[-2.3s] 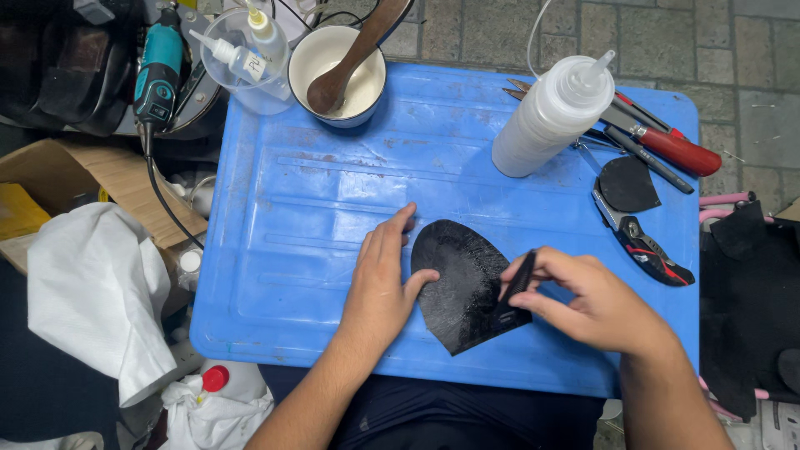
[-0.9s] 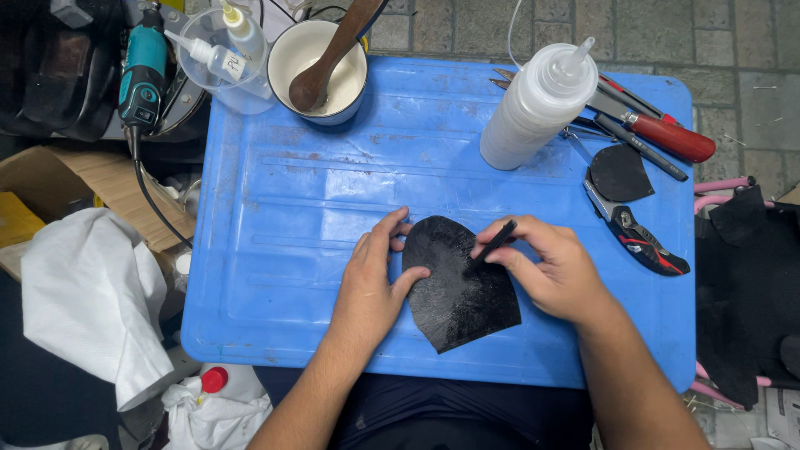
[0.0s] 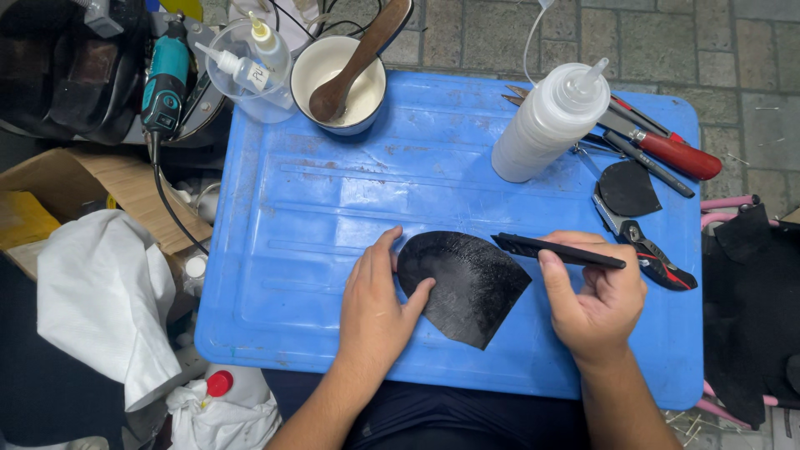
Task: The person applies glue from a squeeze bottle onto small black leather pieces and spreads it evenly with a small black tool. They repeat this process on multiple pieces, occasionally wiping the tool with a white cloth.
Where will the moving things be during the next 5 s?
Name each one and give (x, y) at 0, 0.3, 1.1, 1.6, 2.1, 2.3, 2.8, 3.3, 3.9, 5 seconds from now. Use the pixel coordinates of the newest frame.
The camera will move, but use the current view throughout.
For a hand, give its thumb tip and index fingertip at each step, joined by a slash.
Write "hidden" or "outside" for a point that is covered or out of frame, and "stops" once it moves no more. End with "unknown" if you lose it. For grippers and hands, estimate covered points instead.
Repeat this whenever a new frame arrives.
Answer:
large rounded black leather piece: (464, 285) (465, 289) (465, 289) (465, 289) (465, 289) (465, 289) (467, 291) (432, 288) (431, 310) (424, 270)
small black spreading tool: (559, 251) (570, 268) (590, 271) (628, 269) (630, 264) (631, 264) (567, 255) (544, 198) (598, 253) (554, 212)
large white squeeze bottle of glue: (549, 124) (549, 124) (549, 124) (549, 124) (549, 124) (549, 124) (549, 124) (572, 125) (610, 192) (532, 170)
small white wiping cloth: hidden hidden hidden (454, 412) (503, 426) (500, 426) outside stops
left hand: (432, 281)/(396, 223) (390, 404)/(384, 397) (433, 387)/(428, 378) (369, 418)/(373, 411) (485, 423)/(483, 410) outside/(482, 428) (474, 318)/(493, 217) (442, 326)/(398, 225) (466, 344)/(403, 236) (440, 279)/(348, 197)
right hand: (547, 255)/(575, 250) (571, 264)/(584, 251) (596, 273)/(609, 255) (644, 270)/(639, 266) (649, 264)/(640, 270) (648, 270)/(641, 266) (622, 184)/(544, 201) (603, 135)/(540, 111) (648, 216)/(593, 163) (500, 193)/(515, 172)

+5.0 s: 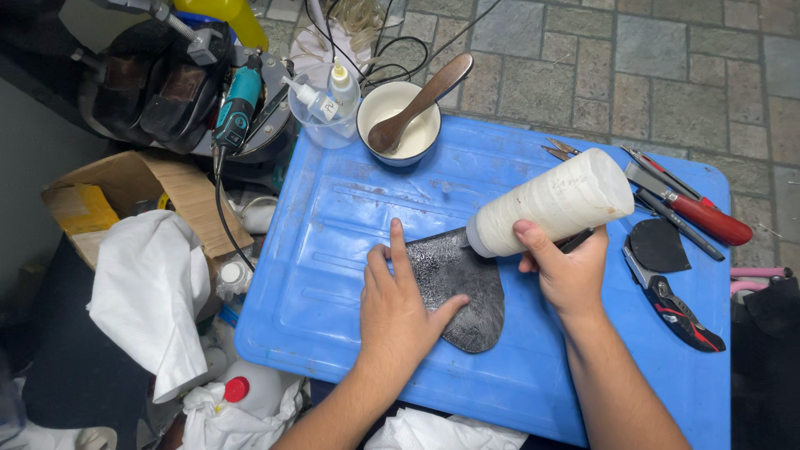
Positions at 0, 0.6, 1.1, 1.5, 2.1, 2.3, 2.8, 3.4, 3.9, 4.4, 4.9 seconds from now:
large rounded black leather piece: (452, 288) (451, 285) (451, 285) (451, 285) (451, 285) (451, 285) (451, 285) (451, 285) (455, 288) (461, 297) (465, 298)
small black spreading tool: (571, 243) (575, 244) (595, 256) (603, 281) (586, 302) (593, 281) (564, 288) (573, 242) (569, 265) (568, 253) (519, 244)
large white squeeze bottle of glue: (550, 204) (551, 207) (570, 219) (578, 243) (554, 268) (553, 253) (546, 225) (576, 170) (583, 159) stops
left hand: (465, 302)/(387, 222) (389, 258)/(360, 218) (375, 257)/(359, 226) (378, 257)/(361, 225) (402, 409)/(398, 414) (445, 448)/(443, 426) (462, 398)/(456, 379) (439, 428)/(450, 408) (458, 295)/(399, 237) (466, 305)/(424, 229) (470, 307)/(429, 233)
right hand: (522, 224)/(536, 207) (522, 225)/(539, 205) (540, 240)/(557, 218) (544, 263)/(557, 246) (530, 290)/(533, 270) (540, 266)/(542, 252) (592, 214)/(556, 217) (608, 179)/(518, 196) (610, 236)/(567, 243) (579, 242)/(576, 233) (515, 246)/(522, 241)

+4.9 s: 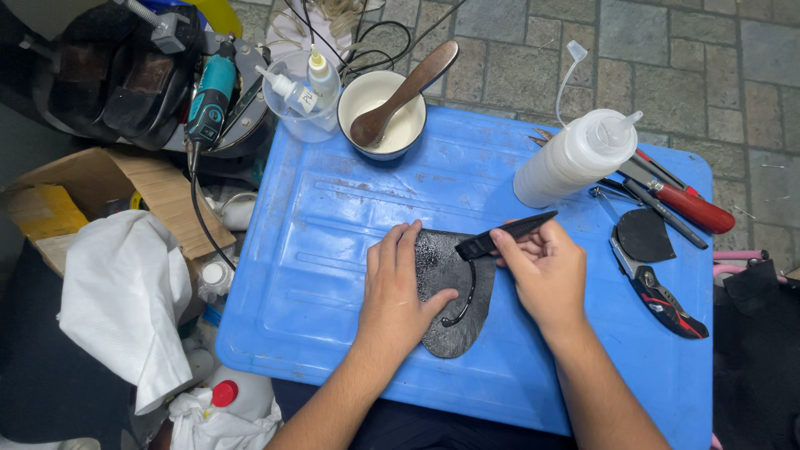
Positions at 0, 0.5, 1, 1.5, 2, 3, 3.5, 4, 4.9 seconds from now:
large rounded black leather piece: (450, 290) (448, 289) (449, 287) (449, 283) (450, 283) (457, 293) (454, 292) (457, 302) (458, 317)
small black spreading tool: (505, 234) (526, 225) (534, 212) (510, 231) (513, 244) (545, 231) (526, 235) (510, 251) (528, 250)
left hand: (455, 297)/(414, 222) (452, 296)/(401, 216) (454, 293)/(396, 222) (454, 289)/(393, 226) (456, 290)/(395, 222) (455, 296)/(397, 229) (457, 297)/(423, 214) (454, 300)/(402, 230) (455, 311)/(406, 244)
right hand: (501, 236)/(508, 231) (520, 221)/(529, 218) (519, 210)/(527, 209) (510, 230)/(515, 223) (512, 245)/(517, 233) (530, 232)/(536, 221) (517, 238)/(525, 226) (506, 253)/(513, 237) (520, 255)/(529, 239)

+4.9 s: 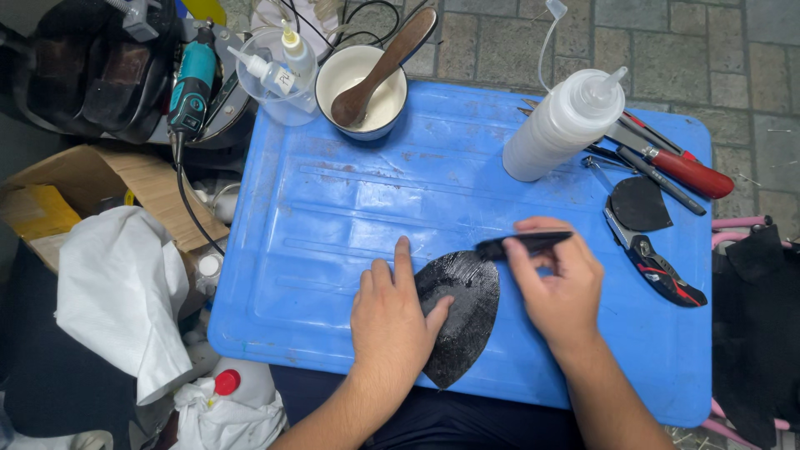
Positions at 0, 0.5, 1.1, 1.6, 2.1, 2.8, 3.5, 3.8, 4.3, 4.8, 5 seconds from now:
large rounded black leather piece: (450, 314) (461, 318) (461, 316) (466, 318) (473, 308) (479, 310) (470, 301) (465, 279) stops
small black spreading tool: (524, 243) (496, 270) (515, 271) (538, 274) (602, 263) (525, 331) (553, 284) (502, 262) (508, 280) (489, 252) (520, 267)
left hand: (450, 305)/(398, 238) (456, 309)/(396, 240) (455, 307)/(396, 242) (452, 323)/(391, 248) (510, 369)/(418, 259) (481, 336)/(432, 260) (465, 325)/(431, 223) (454, 301)/(450, 194) (449, 290)/(410, 216) (452, 289)/(417, 217) (447, 289)/(418, 219)
right hand: (515, 247)/(524, 231) (492, 272)/(499, 254) (510, 271)/(519, 250) (517, 272)/(531, 255) (597, 263)/(607, 248) (510, 328)/(511, 309) (536, 282)/(536, 270) (511, 274)/(505, 254) (501, 283)/(493, 273) (500, 270)/(494, 251) (507, 268)/(504, 254)

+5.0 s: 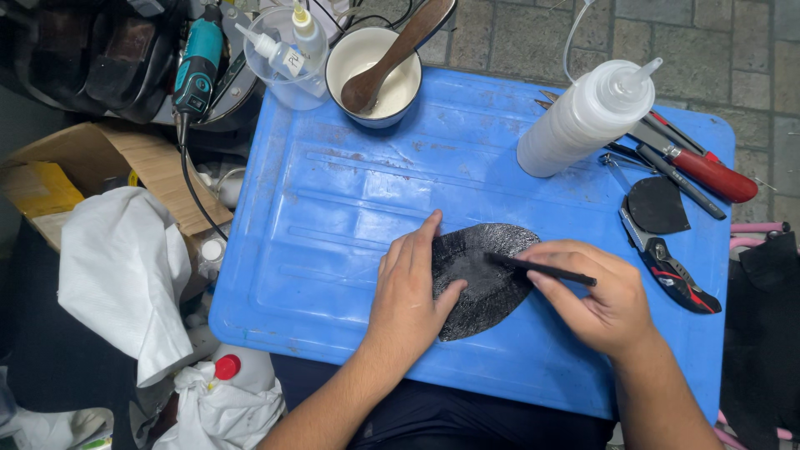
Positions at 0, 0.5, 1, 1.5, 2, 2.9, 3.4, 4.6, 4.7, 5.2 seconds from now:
small black spreading tool: (540, 269) (497, 281) (505, 296) (490, 260) (470, 282) (530, 250) (530, 277) (520, 273) (486, 306) (561, 293)
left hand: (461, 287)/(433, 215) (475, 357)/(419, 254) (454, 349)/(421, 227) (445, 348)/(424, 217) (448, 347)/(423, 215) (446, 349)/(431, 218) (445, 349)/(431, 217) (471, 358)/(433, 232) (470, 355)/(432, 230) (468, 351)/(432, 232)
right hand: (526, 269)/(524, 255) (503, 296)/(496, 276) (495, 303)/(490, 286) (487, 269)/(486, 251) (485, 293)/(470, 276) (536, 258)/(529, 243) (535, 284)/(527, 268) (515, 285)/(530, 277) (483, 317)/(496, 304) (556, 301)/(574, 287)

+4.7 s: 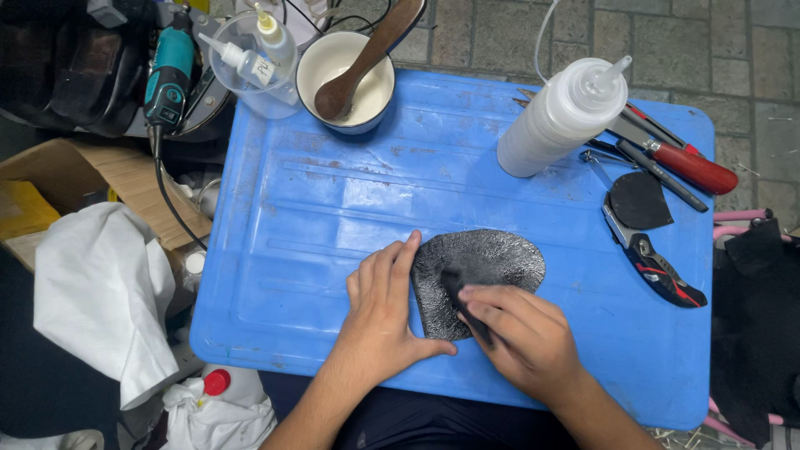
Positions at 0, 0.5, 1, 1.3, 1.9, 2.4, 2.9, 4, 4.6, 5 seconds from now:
small black spreading tool: (468, 309) (541, 294) (585, 243) (529, 208) (632, 274) (592, 293) (605, 296) (652, 288) (611, 307) (613, 261)
large white squeeze bottle of glue: (561, 117) (561, 117) (561, 117) (561, 117) (596, 222) (551, 253) (571, 255) (637, 242) (591, 265) (614, 209)
left hand: (454, 357)/(412, 233) (452, 353)/(412, 235) (448, 344)/(417, 228) (427, 299)/(433, 272) (403, 264)/(403, 249) (399, 265)/(399, 250) (399, 267)/(400, 250) (443, 297)/(410, 229) (448, 301)/(415, 229) (452, 287)/(408, 227)
right hand: (465, 319)/(477, 307) (536, 301)/(553, 287) (639, 179)/(567, 191) (610, 153)/(493, 147) (582, 258)/(587, 222) (526, 287)/(555, 216) (541, 284)/(573, 219) (632, 266)/(634, 238) (547, 298)/(598, 218) (646, 215)/(616, 211)

